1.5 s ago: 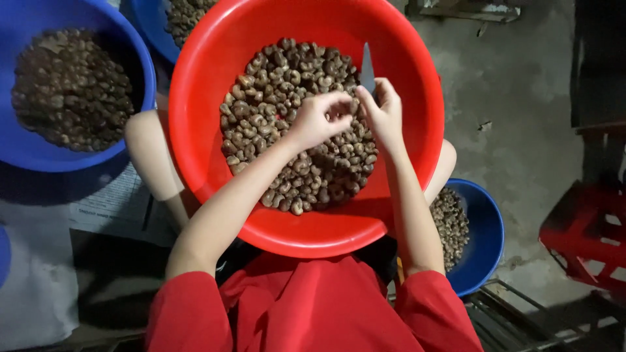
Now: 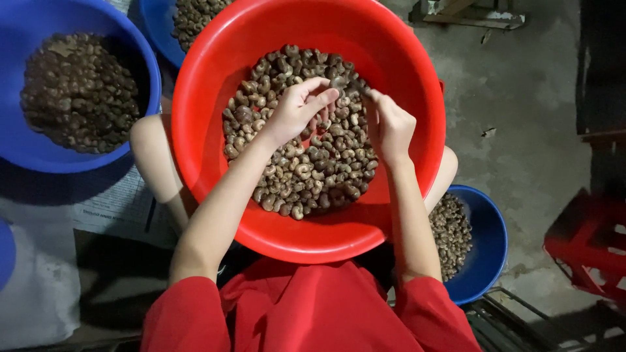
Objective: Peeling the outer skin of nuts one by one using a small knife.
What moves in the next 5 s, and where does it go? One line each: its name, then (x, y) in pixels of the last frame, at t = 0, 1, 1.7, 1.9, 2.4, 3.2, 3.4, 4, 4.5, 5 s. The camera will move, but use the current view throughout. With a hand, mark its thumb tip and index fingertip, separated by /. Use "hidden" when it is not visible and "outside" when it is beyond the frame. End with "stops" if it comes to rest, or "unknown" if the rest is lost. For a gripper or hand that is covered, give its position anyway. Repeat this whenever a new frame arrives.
small knife: (364, 89) (376, 83) (361, 89) (363, 84) (350, 93) (374, 81) (483, 93) (490, 64) (390, 66) (346, 87)
brown cashew nut: (336, 84) (336, 101) (341, 106) (340, 98) (331, 91) (343, 108) (454, 97) hidden hidden hidden
brown cashew nut: hidden hidden hidden hidden hidden hidden hidden hidden (334, 114) (327, 86)
left hand: (334, 92)/(340, 94) (337, 107)/(331, 99) (342, 119)/(334, 101) (339, 108)/(339, 96) (335, 102)/(334, 96) (341, 118)/(339, 104) (327, 118)/(324, 107) (354, 110)/(353, 107) (338, 123)/(338, 115) (322, 92)/(318, 81)
right hand: (368, 97)/(365, 90) (371, 96)/(367, 90) (351, 104)/(352, 103) (353, 101)/(354, 99) (354, 102)/(352, 102) (349, 100)/(359, 93) (455, 92)/(460, 92) (473, 62)/(472, 61) (380, 75)/(382, 78) (353, 98)/(350, 97)

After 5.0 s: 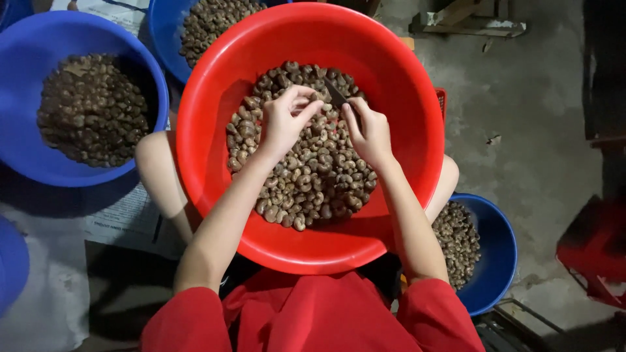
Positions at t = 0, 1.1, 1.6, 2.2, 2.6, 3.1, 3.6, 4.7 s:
small knife: (339, 99) (343, 103) (358, 98) (335, 107) (343, 100) (355, 91) (494, 98) (456, 58)
brown cashew nut: (322, 98) (317, 99) (334, 114) (323, 107) (326, 103) (336, 117) (459, 99) hidden
left hand: (317, 104)/(313, 94) (314, 103)/(314, 94) (338, 123)/(339, 111) (326, 114)/(319, 107) (323, 111)/(317, 112) (334, 128)/(332, 111) (303, 103)/(286, 76) (331, 228)/(334, 214)
right hand: (347, 109)/(344, 108) (348, 113)/(352, 115) (343, 114)/(348, 112) (344, 112)/(344, 110) (351, 109)/(350, 108) (340, 110)/(346, 109) (470, 96)/(479, 97) (447, 63)/(444, 68)

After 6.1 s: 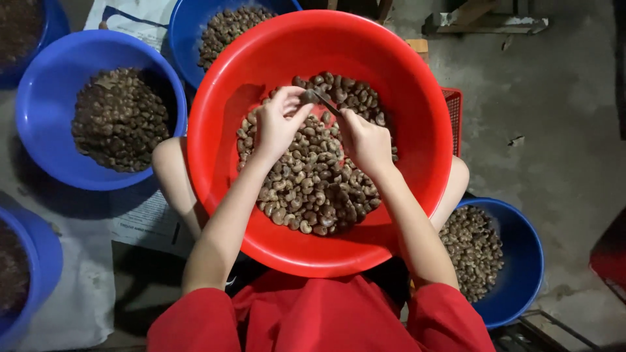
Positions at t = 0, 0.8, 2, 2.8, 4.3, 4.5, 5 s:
small knife: (331, 107) (334, 109) (359, 95) (347, 103) (343, 101) (343, 103) (350, 101)
brown cashew nut: (308, 98) (313, 99) (339, 117) (319, 97) (321, 108) (323, 112) (328, 113)
left hand: (309, 103)/(301, 88) (314, 105)/(312, 88) (340, 126)/(337, 105) (317, 105)/(317, 93) (321, 119)/(313, 133) (322, 123)/(316, 137) (326, 122)/(318, 146)
right hand: (342, 122)/(343, 114) (342, 119)/(344, 117) (347, 114)/(351, 106) (351, 111)/(352, 104) (354, 109)/(352, 106) stops

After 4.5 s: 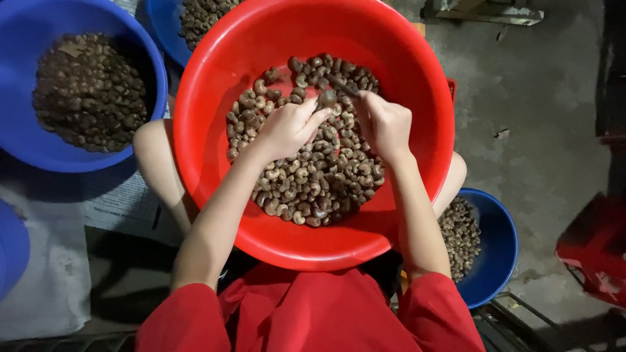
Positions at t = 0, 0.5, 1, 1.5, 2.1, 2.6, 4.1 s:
small knife: (347, 90) (355, 88) (476, 81) (543, 117) (425, 56) (412, 65) (352, 81)
left hand: (326, 112)/(317, 125) (330, 111)/(320, 136) (322, 119)/(315, 119) (337, 151)/(337, 139) (338, 196)/(343, 186) (283, 107)/(282, 101) (334, 82)/(339, 93)
right hand: (358, 99)/(357, 97) (359, 101)/(356, 98) (449, 82)/(459, 86) (530, 122)/(520, 128) (419, 65)/(415, 71) (407, 73)/(410, 76) (357, 95)/(357, 92)

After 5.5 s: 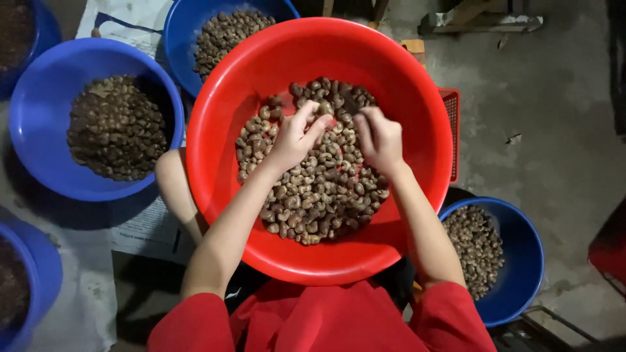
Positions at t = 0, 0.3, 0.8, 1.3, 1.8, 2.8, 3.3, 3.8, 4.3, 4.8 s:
small knife: (354, 110) (359, 94) (351, 106) (340, 110) (367, 92) (343, 109) (342, 115) (352, 103) (338, 110) (352, 97)
brown cashew nut: (325, 110) (327, 112) (329, 118) (324, 114) (331, 121) (326, 114) (331, 129) (333, 123) (315, 106) (334, 119)
left hand: (327, 117)/(329, 119) (331, 122)/(322, 112) (332, 122)/(337, 120) (327, 118)/(328, 123) (335, 130)/(329, 126) (326, 124)/(329, 112) (332, 133)/(328, 122) (334, 131)/(333, 116) (321, 112)/(313, 99) (339, 128)/(335, 112)
right hand: (357, 117)/(355, 116) (360, 106)/(356, 109) (340, 124)/(343, 114) (351, 119)/(348, 119) (362, 105)/(359, 105) (351, 119)/(350, 109) (327, 136)/(335, 117) (340, 123)/(341, 110) (349, 121)/(347, 116) (341, 115)/(341, 112)

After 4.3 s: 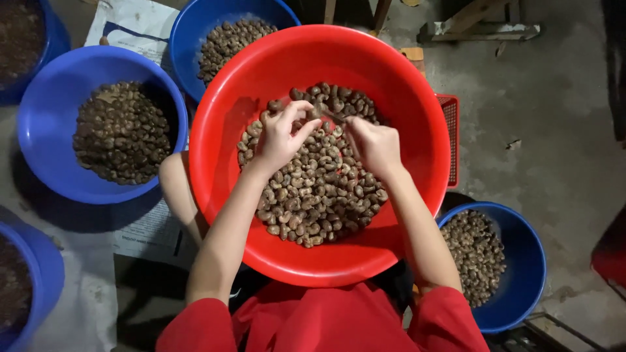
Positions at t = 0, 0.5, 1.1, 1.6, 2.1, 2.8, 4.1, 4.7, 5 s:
small knife: (337, 117) (350, 104) (508, 147) (451, 77) (416, 86) (338, 115) (362, 110) (346, 115) (348, 110)
brown cashew nut: (315, 112) (333, 125) (482, 140) hidden hidden hidden hidden hidden hidden
brown cashew nut: hidden hidden hidden hidden hidden (323, 108) (341, 123) (327, 112) (323, 106)
left hand: (320, 119)/(313, 106) (338, 134)/(334, 119) (266, 114)/(272, 105) (317, 175)/(321, 167) (328, 171)/(326, 165) (321, 116)/(327, 107) (331, 121)/(332, 107) (326, 119)/(328, 105) (323, 116)/(322, 103)
right hand: (348, 128)/(346, 122) (340, 121)/(340, 119) (497, 135)/(495, 135) (436, 84)/(436, 76) (405, 94)/(415, 91) (343, 128)/(343, 119) (353, 122)/(351, 116) (354, 126)/(355, 117) (358, 123)/(357, 114)

